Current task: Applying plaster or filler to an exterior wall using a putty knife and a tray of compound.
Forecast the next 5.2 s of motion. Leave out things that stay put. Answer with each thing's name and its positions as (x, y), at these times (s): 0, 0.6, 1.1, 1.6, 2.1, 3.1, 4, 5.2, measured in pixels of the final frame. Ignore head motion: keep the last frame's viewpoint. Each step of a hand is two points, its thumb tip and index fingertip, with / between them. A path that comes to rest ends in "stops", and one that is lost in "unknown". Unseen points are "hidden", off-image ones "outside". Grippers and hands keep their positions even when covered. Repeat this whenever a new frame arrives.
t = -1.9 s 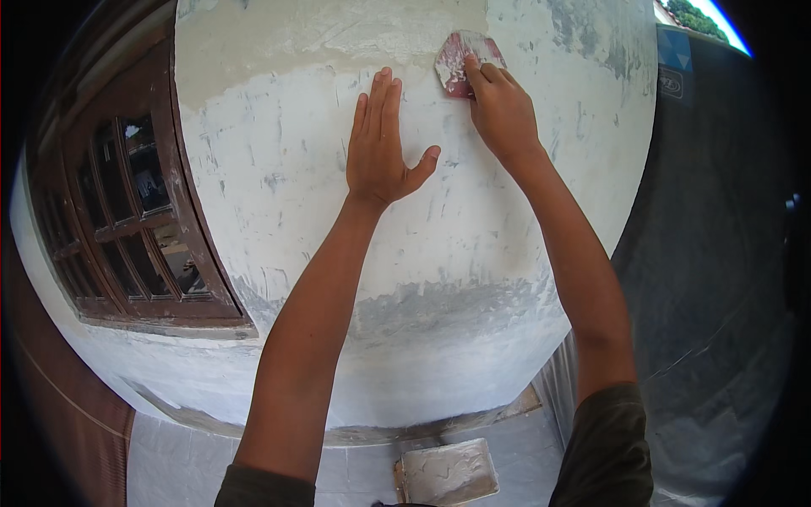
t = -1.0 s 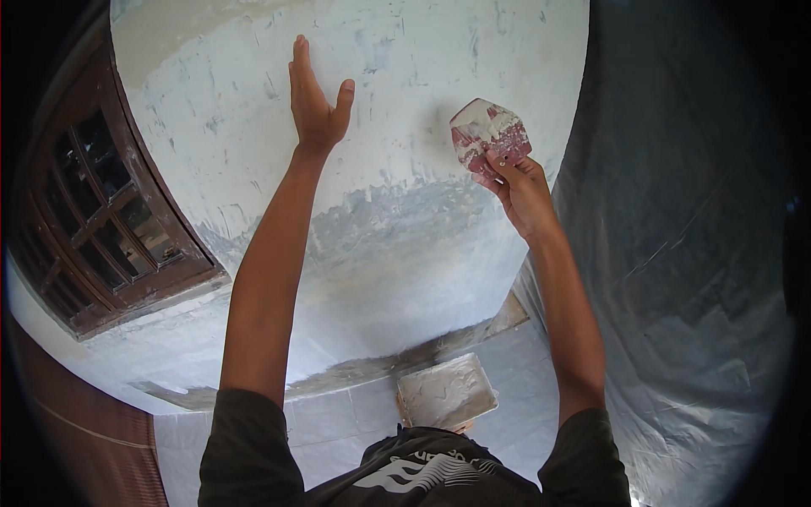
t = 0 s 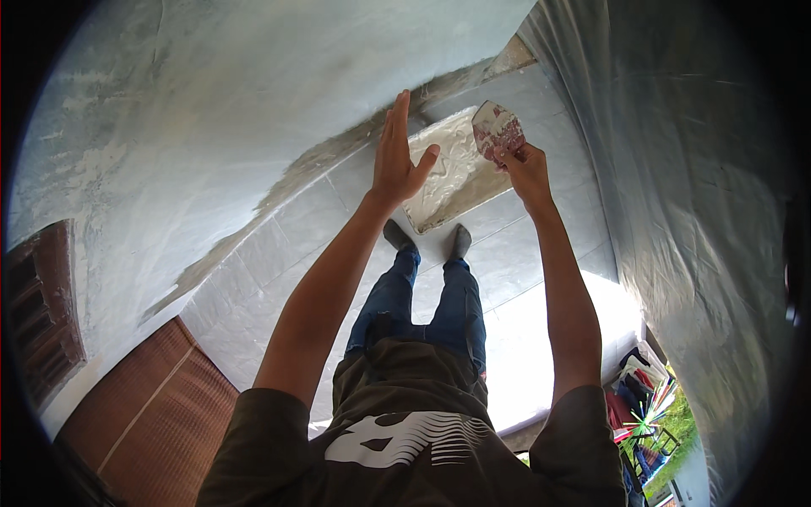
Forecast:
red plaster-covered putty scraper: (498, 133) (472, 196) (478, 211) (483, 229) (502, 213) (477, 202) (462, 210) (487, 175)
left hand: (438, 146)/(404, 93) (443, 216)/(419, 184) unknown
right hand: (495, 149)/(491, 148) (478, 212)/(471, 198) (482, 227)/(473, 214) (492, 242)/(485, 231) (508, 222)/(505, 221) (482, 199)/(480, 198) (469, 205)/(465, 203) (492, 181)/(491, 175)

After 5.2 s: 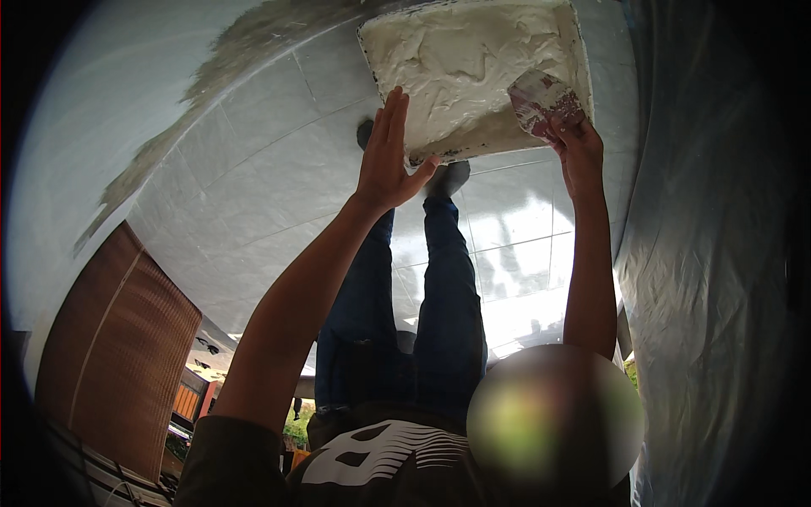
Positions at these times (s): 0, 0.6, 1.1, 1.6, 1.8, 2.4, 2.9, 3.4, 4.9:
red plaster-covered putty scraper: (545, 104) (466, 66) (441, 50) (431, 51) (431, 53) (449, 55) (441, 47) (474, 59) hidden
left hand: (441, 157)/(403, 93) (414, 113)/(375, 52) (392, 76)/(360, 21) (389, 78)/(357, 20) (388, 76)/(360, 21) (392, 76)/(363, 20) (395, 84)/(361, 24) (394, 79)/(357, 13) unknown
right hand: (552, 117)/(551, 107) (463, 72)/(471, 71) (436, 55)/(442, 59) (428, 53)/(428, 50) (428, 57)/(429, 53) (445, 58)/(451, 57) (439, 54)/(438, 51) (472, 72)/(473, 62) unknown

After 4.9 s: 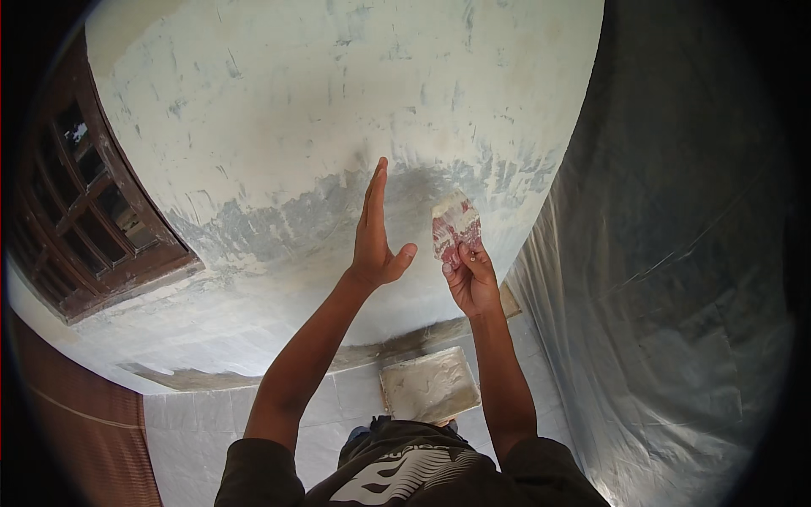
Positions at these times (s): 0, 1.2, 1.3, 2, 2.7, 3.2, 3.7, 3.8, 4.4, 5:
red plaster-covered putty scraper: (456, 228) outside outside outside outside outside outside outside outside outside
left hand: (419, 240)/(381, 166) (347, 18)/outside (350, 19)/outside (348, 23)/outside stops
right hand: (464, 244)/(458, 227) outside outside outside outside outside outside outside outside outside

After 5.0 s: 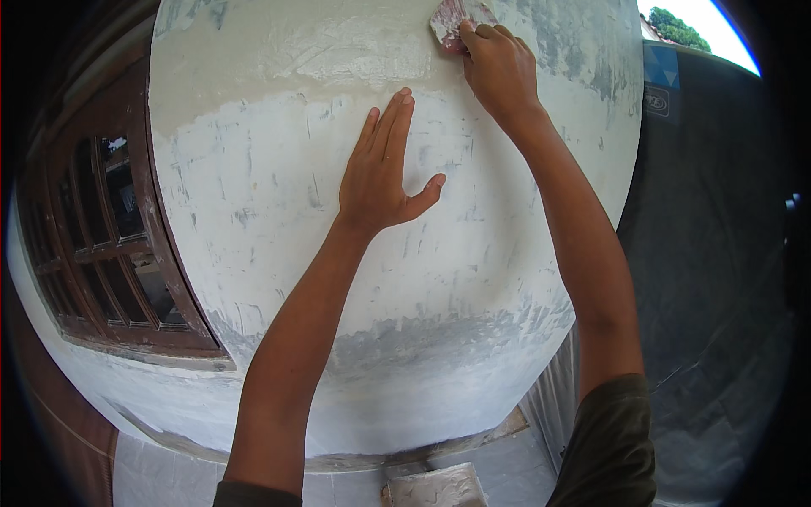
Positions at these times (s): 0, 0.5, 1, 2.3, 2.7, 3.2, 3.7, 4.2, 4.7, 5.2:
red plaster-covered putty scraper: (460, 25) (466, 83) (449, 52) (470, 37) (462, 59) (477, 19) (489, 69) (469, 53) (472, 24) (460, 88)
right hand: (470, 50)/(464, 30) (476, 108)/(469, 80) (460, 78)/(451, 53) (476, 68)/(471, 44) (473, 86)/(465, 65) (486, 42)/(479, 18) (496, 96)/(491, 75) (476, 78)/(471, 56) (483, 49)/(476, 27) (473, 111)/(465, 87)

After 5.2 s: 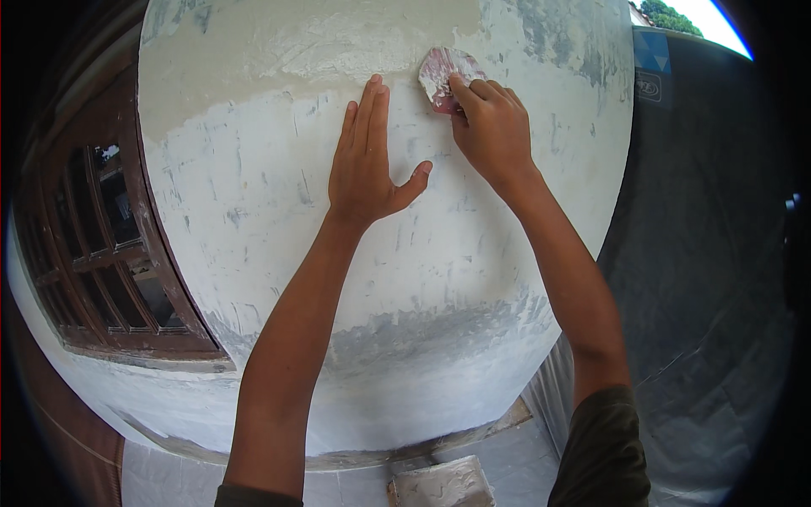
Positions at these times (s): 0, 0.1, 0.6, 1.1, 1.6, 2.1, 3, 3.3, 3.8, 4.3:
red plaster-covered putty scraper: (450, 79) (461, 59) (461, 17) (463, 57) (459, 30) (516, 55) (459, 54) (469, 55) (435, 80) (451, 60)
right hand: (464, 101)/(455, 78) (473, 89)/(466, 65) (468, 40)/(462, 21) (473, 84)/(469, 66) (471, 52)/(462, 34) (520, 79)/(514, 71) (469, 83)/(466, 56) (476, 86)/(471, 61) (449, 100)/(444, 76) (458, 87)/(454, 63)

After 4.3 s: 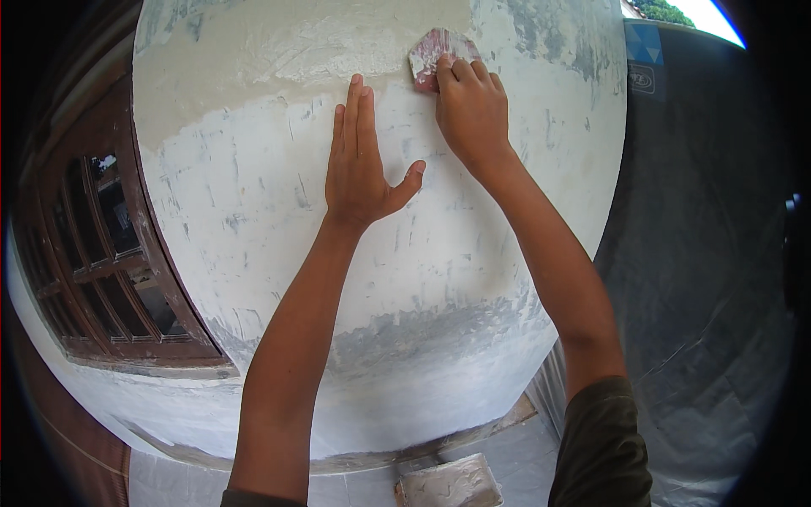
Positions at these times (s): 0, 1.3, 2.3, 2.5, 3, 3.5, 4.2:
red plaster-covered putty scraper: (442, 60) (419, 87) (450, 7) (401, 60) (423, 15) (421, 4) outside
left hand: (416, 158)/(370, 87) (416, 162)/(368, 90) (418, 159)/(366, 88) (416, 159)/(359, 89) (418, 157)/(360, 87) (416, 154)/(360, 86) (300, 137)/(237, 74)
right hand: (449, 86)/(445, 62) (435, 110)/(427, 83) (452, 32)/(450, 20) (417, 84)/(408, 60) (429, 41)/(425, 23) (423, 20)/(425, 16) (419, 15)/(423, 8)

